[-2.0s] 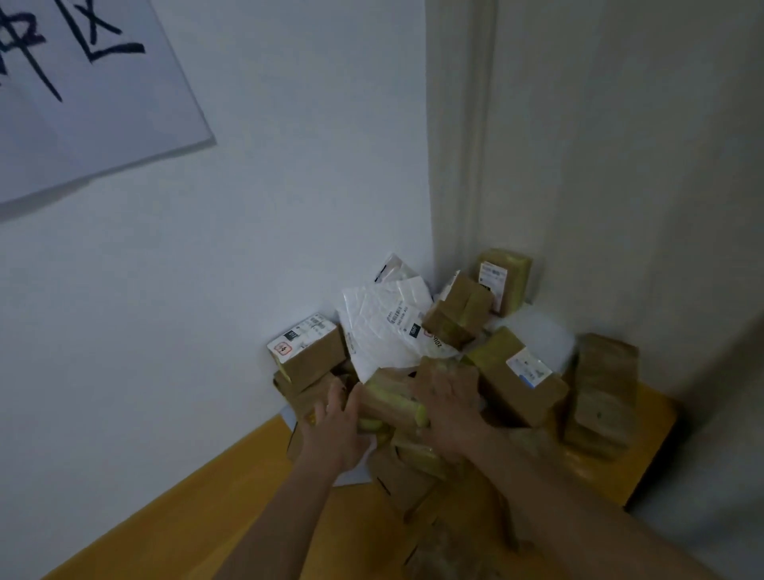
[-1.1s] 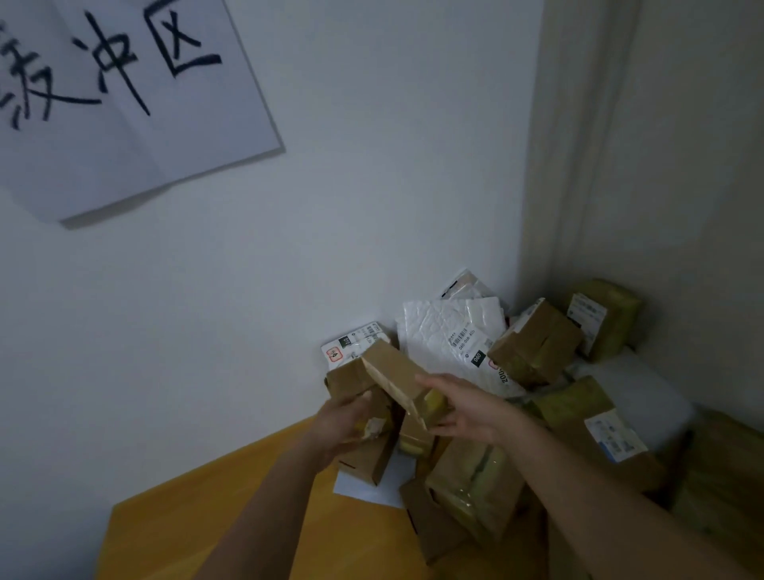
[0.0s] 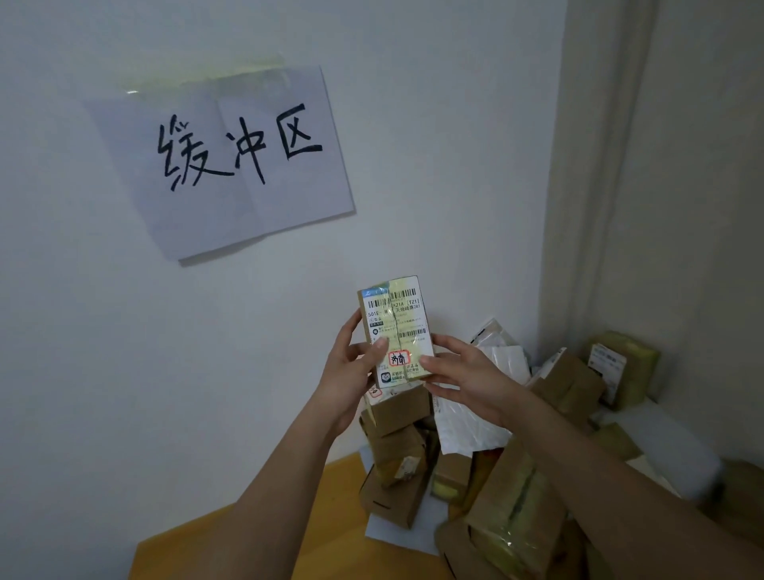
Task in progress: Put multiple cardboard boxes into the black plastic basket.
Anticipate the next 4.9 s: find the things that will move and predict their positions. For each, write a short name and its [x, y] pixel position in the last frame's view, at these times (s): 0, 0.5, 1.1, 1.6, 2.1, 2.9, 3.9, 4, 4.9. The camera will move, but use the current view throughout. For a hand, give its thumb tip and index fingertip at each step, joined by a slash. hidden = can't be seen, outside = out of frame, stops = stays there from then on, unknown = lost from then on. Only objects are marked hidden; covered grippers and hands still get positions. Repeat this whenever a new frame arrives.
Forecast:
small cardboard box with yellow-taped label: [395, 330] [359, 375] [304, 485] outside hidden hidden outside outside outside
left hand: [387, 343]/[367, 310] [364, 401]/[327, 348] [315, 536]/[275, 503] outside unknown
right hand: [418, 362]/[418, 339] [376, 410]/[379, 381] [319, 486]/[321, 448] outside unknown

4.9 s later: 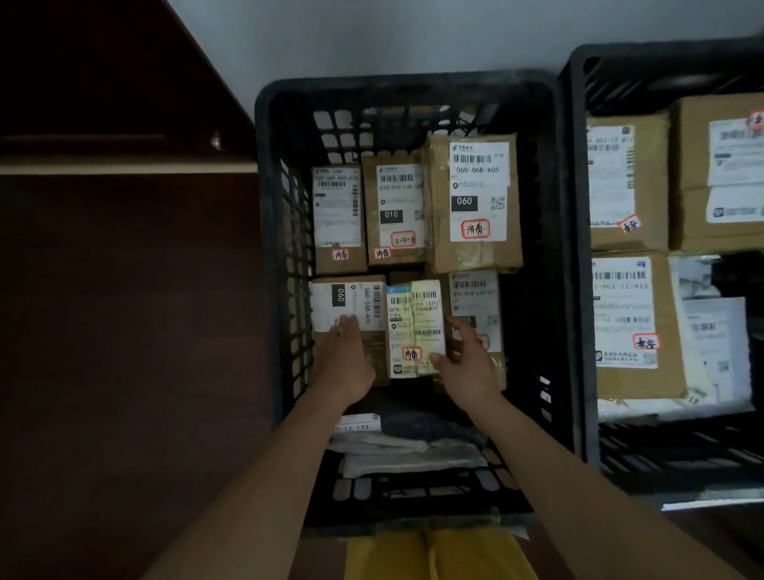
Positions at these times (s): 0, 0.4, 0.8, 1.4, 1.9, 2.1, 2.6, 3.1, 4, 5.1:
small cardboard box with yellow-taped label: [415, 329] [419, 329] [389, 314] [334, 209] [336, 194] [343, 197] [343, 197] hidden hidden hidden
left hand: [366, 356]/[352, 315] [386, 343]/[356, 311] [362, 339]/[375, 300] [346, 279]/[342, 240] [345, 275]/[336, 220] [348, 300]/[342, 224] [371, 344]/[452, 193] unknown
right hand: [435, 360]/[443, 322] [437, 357]/[444, 321] [419, 345]/[417, 305] [378, 274]/[362, 226] [397, 270]/[367, 206] [411, 282]/[377, 207] [577, 362]/[582, 238] unknown

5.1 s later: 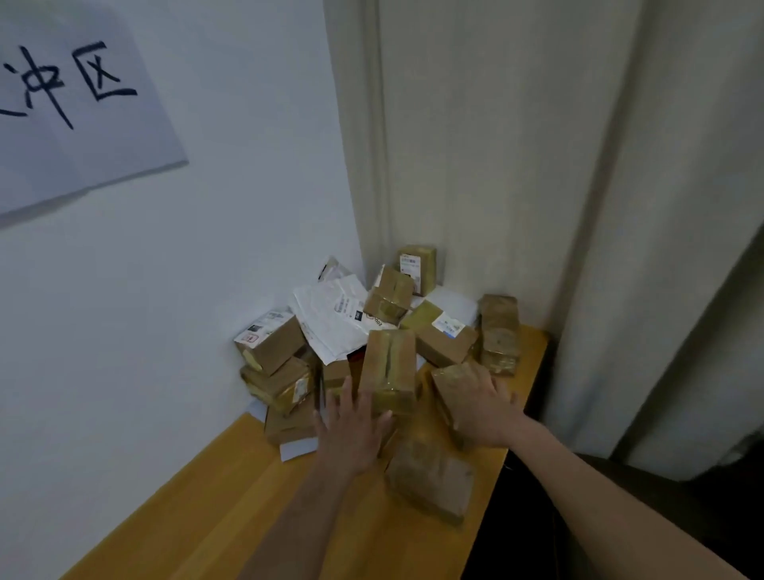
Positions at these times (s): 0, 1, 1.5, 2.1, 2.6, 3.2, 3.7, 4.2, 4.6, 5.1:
large cardboard box with taped center seam: [389, 371] [392, 355] [382, 327] [321, 264] [314, 261] [361, 316] [324, 429] outside hidden hidden
left hand: [388, 406]/[369, 376] [422, 385]/[383, 355] [377, 300]/[379, 319] [288, 280]/[289, 270] [309, 297]/[282, 274] [323, 299]/[288, 294] [248, 474]/[266, 477] outside unknown
right hand: [451, 420]/[448, 369] [445, 404]/[432, 378] [403, 341]/[412, 341] [348, 267]/[338, 274] [342, 266]/[340, 243] [393, 296]/[376, 261] [364, 404]/[358, 354] outside unknown

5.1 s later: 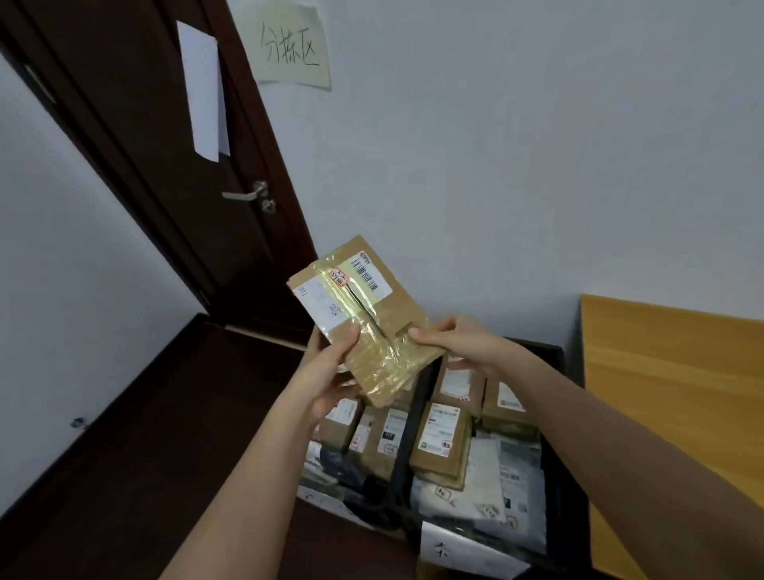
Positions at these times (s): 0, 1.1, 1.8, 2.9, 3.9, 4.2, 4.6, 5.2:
large cardboard box with taped center seam: [365, 318] [349, 355] [361, 436] [356, 353] [364, 360] [361, 355] stops
left hand: [365, 329]/[349, 319] [328, 353]/[338, 348] [344, 426]/[349, 424] [347, 362]/[340, 347] [352, 367]/[341, 349] [347, 369]/[340, 347] [350, 358]/[348, 328] [398, 366]/[405, 316]
right hand: [410, 333]/[425, 333] [359, 358]/[376, 345] [366, 441]/[383, 433] [355, 373]/[370, 353] [368, 390]/[378, 364] [373, 387]/[382, 357] [378, 376]/[392, 340] [415, 394]/[449, 352]

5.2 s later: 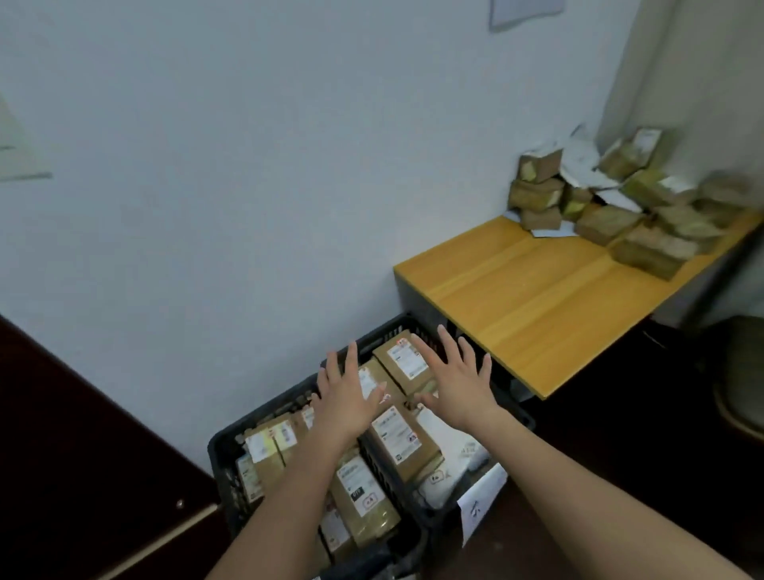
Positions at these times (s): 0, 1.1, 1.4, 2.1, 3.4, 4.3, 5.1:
cardboard box with white 010 label: [652, 252] [652, 252] [652, 252] [650, 247] [583, 156] [591, 109] [573, 163]
left hand: [383, 380]/[349, 339] [739, 255]/[715, 224] [700, 232]/[680, 209] [636, 212]/[618, 200] [605, 128]/[597, 134] [611, 100]/[592, 87] [594, 125]/[574, 124]
right hand: [416, 385]/[416, 330] outside [763, 262]/outside [671, 234]/[668, 213] [621, 136]/[605, 139] [628, 93]/[612, 84] [607, 126]/[587, 132]

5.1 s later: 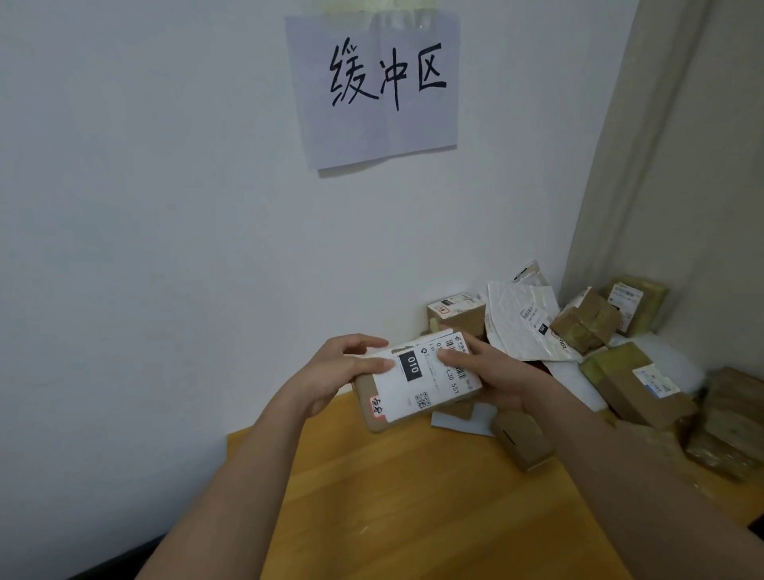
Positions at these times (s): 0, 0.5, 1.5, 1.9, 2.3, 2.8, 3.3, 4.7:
cardboard box with white 010 label: [417, 379] [394, 305] [420, 542] outside hidden outside outside outside
left hand: [395, 361]/[390, 340] [417, 372]/[374, 321] outside/[296, 456] outside unknown
right hand: [436, 356]/[432, 341] [417, 338]/[424, 312] [453, 525]/[435, 451] [246, 578]/[277, 471] unknown

